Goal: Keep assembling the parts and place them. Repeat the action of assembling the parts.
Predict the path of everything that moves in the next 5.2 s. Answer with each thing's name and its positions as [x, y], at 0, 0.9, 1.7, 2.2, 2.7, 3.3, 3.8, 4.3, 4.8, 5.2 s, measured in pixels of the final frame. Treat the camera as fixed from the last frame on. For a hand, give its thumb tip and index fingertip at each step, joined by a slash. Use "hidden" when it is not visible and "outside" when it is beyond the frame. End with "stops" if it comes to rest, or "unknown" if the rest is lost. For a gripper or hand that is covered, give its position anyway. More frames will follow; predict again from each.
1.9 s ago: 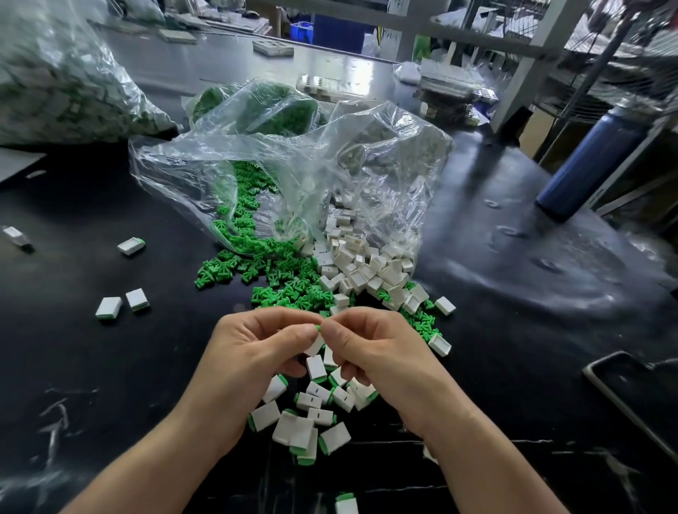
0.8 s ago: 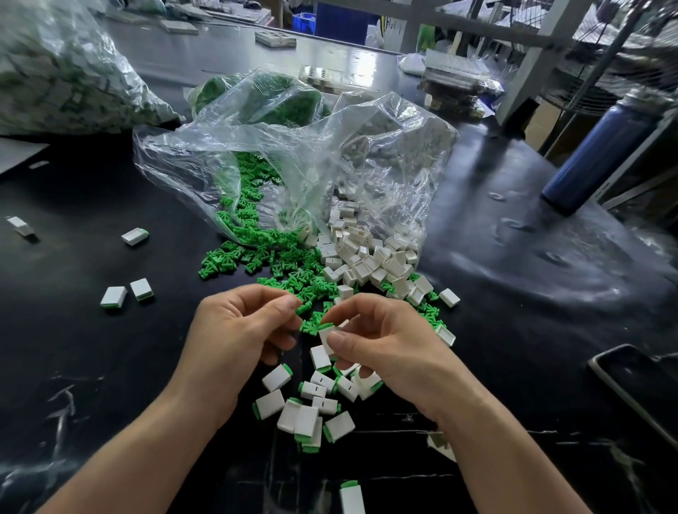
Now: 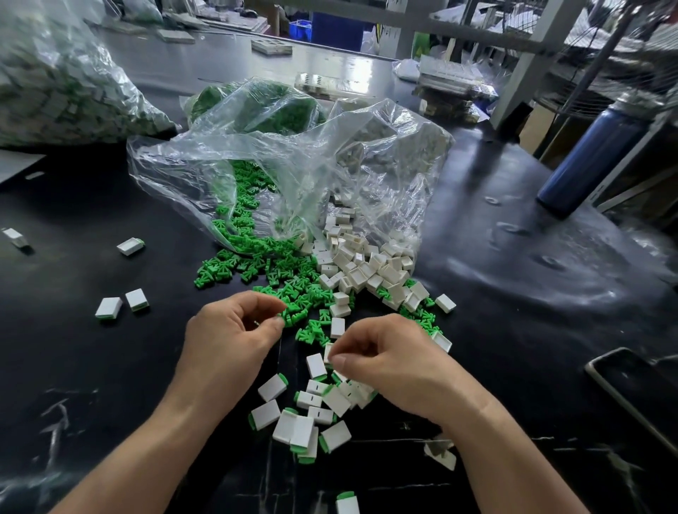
white plastic shell: [338, 327] [337, 327] [331, 312] hidden hidden [306, 318] [318, 331] [317, 326] stops
green plastic insert: hidden hidden [323, 326] [324, 320] [316, 314] [326, 317] [330, 313] [331, 311] [332, 310] [329, 316]
left hand: [284, 316]/[292, 311] [312, 332]/[313, 322] [329, 340]/[332, 320] [333, 339]/[338, 313] [322, 326]/[331, 322] [324, 336]/[311, 325] [331, 343]/[323, 323] [325, 338]/[325, 319] [327, 330]/[321, 317] [330, 334]/[339, 320]
right hand: [326, 353]/[324, 361] [334, 326]/[324, 297] [326, 324]/[318, 294] [318, 322]/[310, 302] [320, 316]/[311, 308] [322, 321]/[327, 314] [328, 311]/[326, 304] [327, 310]/[330, 302] [330, 309]/[332, 303] [321, 316]/[322, 308]

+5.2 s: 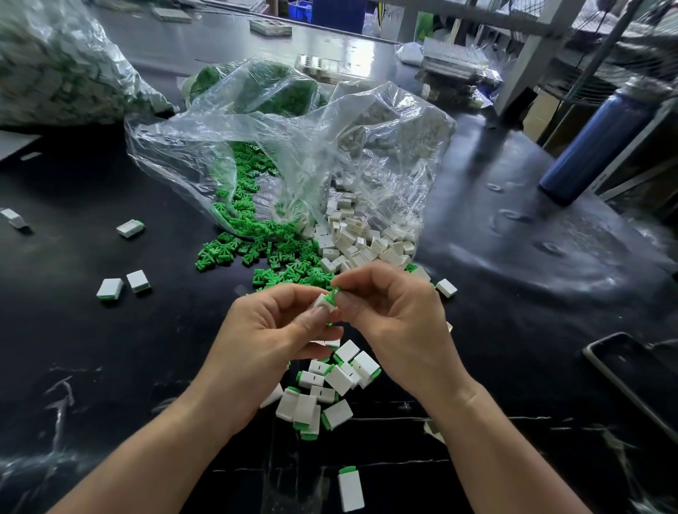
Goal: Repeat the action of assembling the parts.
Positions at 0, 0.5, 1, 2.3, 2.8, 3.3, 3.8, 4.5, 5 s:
white plastic shell: [323, 304] [324, 310] hidden hidden hidden hidden [330, 320] hidden hidden
green plastic insert: [332, 297] [329, 304] [322, 304] hidden hidden [330, 311] [329, 311] [324, 317] hidden
left hand: [333, 313]/[342, 301] [334, 319]/[342, 310] [328, 312]/[340, 302] [344, 330]/[350, 296] [341, 316]/[349, 291] [333, 323]/[355, 308] [325, 322]/[347, 301] [343, 333]/[350, 315] [327, 319]/[349, 308]
right hand: [324, 297]/[326, 288] [325, 303]/[321, 297] [328, 302]/[312, 288] [329, 303]/[321, 340] [329, 302]/[323, 338] [322, 307]/[319, 334] [321, 301]/[314, 331] [318, 313]/[300, 342] [315, 305]/[296, 325]

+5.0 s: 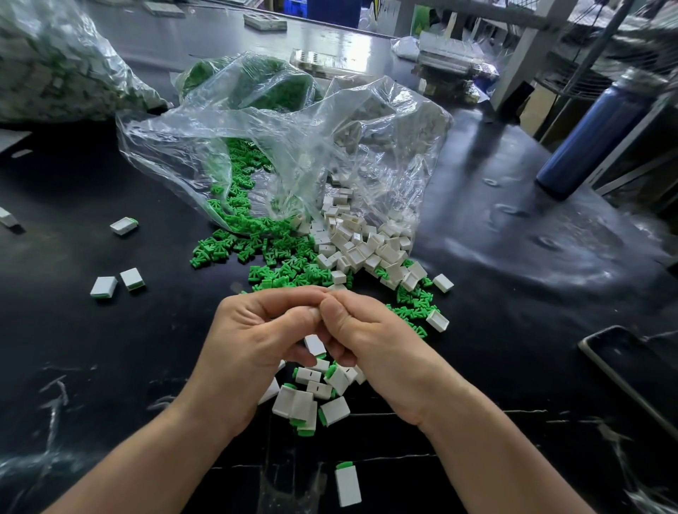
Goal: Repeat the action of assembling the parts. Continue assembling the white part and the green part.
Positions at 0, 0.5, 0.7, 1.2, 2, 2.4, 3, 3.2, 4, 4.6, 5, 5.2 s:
white plastic shell: hidden hidden hidden [322, 304] [339, 336] [341, 384] stops
green plastic insert: hidden hidden hidden [324, 292] [325, 335] [328, 383] stops
white plastic shell: [337, 288] [337, 288] [337, 288] [337, 288] [337, 288] [337, 288] [348, 298] [358, 302] [345, 282] [319, 291] [321, 298] [317, 298]
green plastic insert: hidden hidden hidden hidden [264, 314] [267, 317] [272, 321] [277, 318] [298, 303] [312, 303] [315, 301] [320, 300]
left hand: [323, 316]/[345, 304] [322, 315]/[348, 305] [324, 315]/[349, 303] [328, 310]/[342, 293] [254, 278]/[263, 269] [272, 305]/[275, 287] [273, 313]/[280, 303] [276, 311]/[280, 312] [295, 308]/[306, 304] [312, 314]/[326, 304] [311, 308]/[323, 304] [314, 313]/[316, 302]
right hand: [312, 301]/[292, 322] [309, 302]/[281, 305] [311, 302]/[279, 305] [321, 292]/[303, 320] [309, 351]/[328, 340] [327, 309]/[330, 314] [339, 299]/[331, 283] [341, 300]/[341, 293] [337, 294]/[335, 276] [310, 321]/[304, 276] [307, 310]/[301, 279] [310, 306]/[304, 283]

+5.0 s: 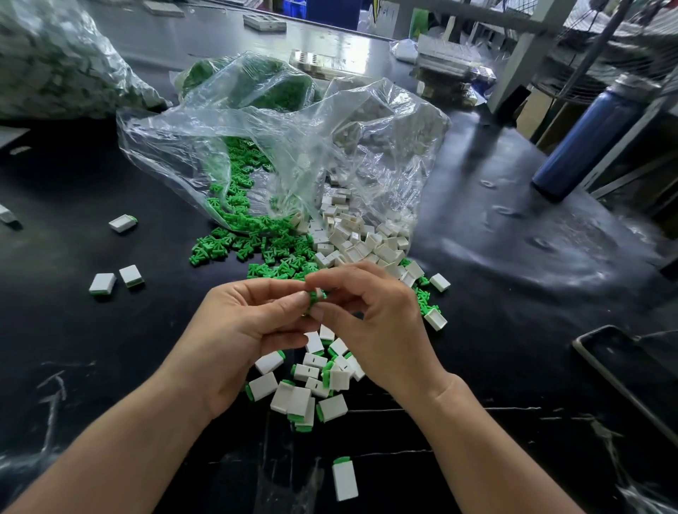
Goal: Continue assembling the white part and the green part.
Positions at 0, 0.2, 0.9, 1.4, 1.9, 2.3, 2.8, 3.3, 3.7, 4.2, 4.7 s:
white plastic shell: [320, 294] [315, 294] [298, 295] [304, 300] [309, 301] [309, 299] [312, 300] hidden hidden hidden hidden
left hand: [309, 305]/[322, 301] [312, 309]/[315, 299] [311, 311]/[326, 274] [315, 309]/[320, 288] [320, 311]/[324, 292] [316, 303]/[319, 294] [319, 303]/[321, 294] [322, 307]/[326, 304] [320, 305]/[326, 296] [335, 300]/[337, 287] [336, 308]/[354, 305]
right hand: [306, 307]/[300, 276] [308, 303]/[302, 280] [319, 293]/[303, 275] [320, 288]/[312, 281] [329, 287]/[309, 273] [324, 297]/[310, 263] [320, 291]/[309, 276] [318, 297]/[306, 285] [320, 290]/[305, 277] [321, 270]/[302, 309] [326, 274]/[306, 341]

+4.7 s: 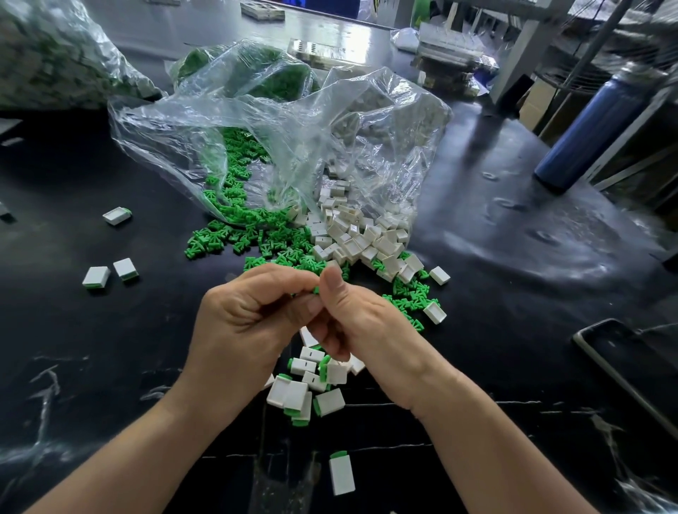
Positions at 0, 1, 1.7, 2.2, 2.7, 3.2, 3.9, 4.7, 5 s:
left hand: [333, 301]/[352, 299] [341, 303]/[345, 289] [323, 290]/[320, 291] [330, 304]/[336, 293] [330, 298]/[336, 280] [325, 316]/[338, 286] [322, 313]/[324, 293] [337, 319]/[340, 304] [335, 317]/[334, 297]
right hand: [323, 266]/[302, 335] [321, 256]/[290, 333] [310, 260]/[298, 332] [322, 251]/[254, 316] [315, 273]/[259, 309] [323, 263]/[315, 345] [324, 264]/[298, 347] [314, 266]/[267, 347] [319, 263]/[278, 334]

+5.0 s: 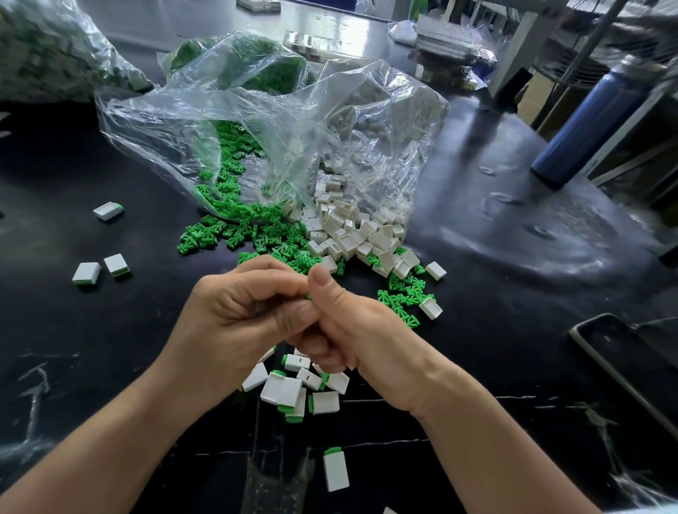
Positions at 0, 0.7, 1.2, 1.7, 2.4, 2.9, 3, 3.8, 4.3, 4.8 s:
white plastic shell: hidden hidden [309, 301] [307, 308] hidden hidden hidden hidden [313, 296] [324, 331]
green plastic insert: [308, 297] [316, 294] [308, 288] [306, 297] hidden hidden hidden hidden [313, 278] [308, 342]
left hand: [327, 313]/[327, 292] [315, 308]/[324, 302] [303, 304]/[321, 281] [299, 308]/[322, 298] [300, 311]/[325, 296] [297, 315]/[324, 304] [297, 315]/[323, 306] [297, 319]/[320, 303] [306, 300]/[333, 276] [242, 270]/[254, 256]
right hand: [311, 258]/[270, 330] [308, 261]/[258, 328] [313, 265]/[286, 330] [304, 279]/[293, 332] [293, 292]/[273, 311] [293, 295]/[262, 295] [293, 295]/[261, 296] [290, 293]/[259, 298] [309, 269]/[295, 316] [300, 355]/[304, 344]

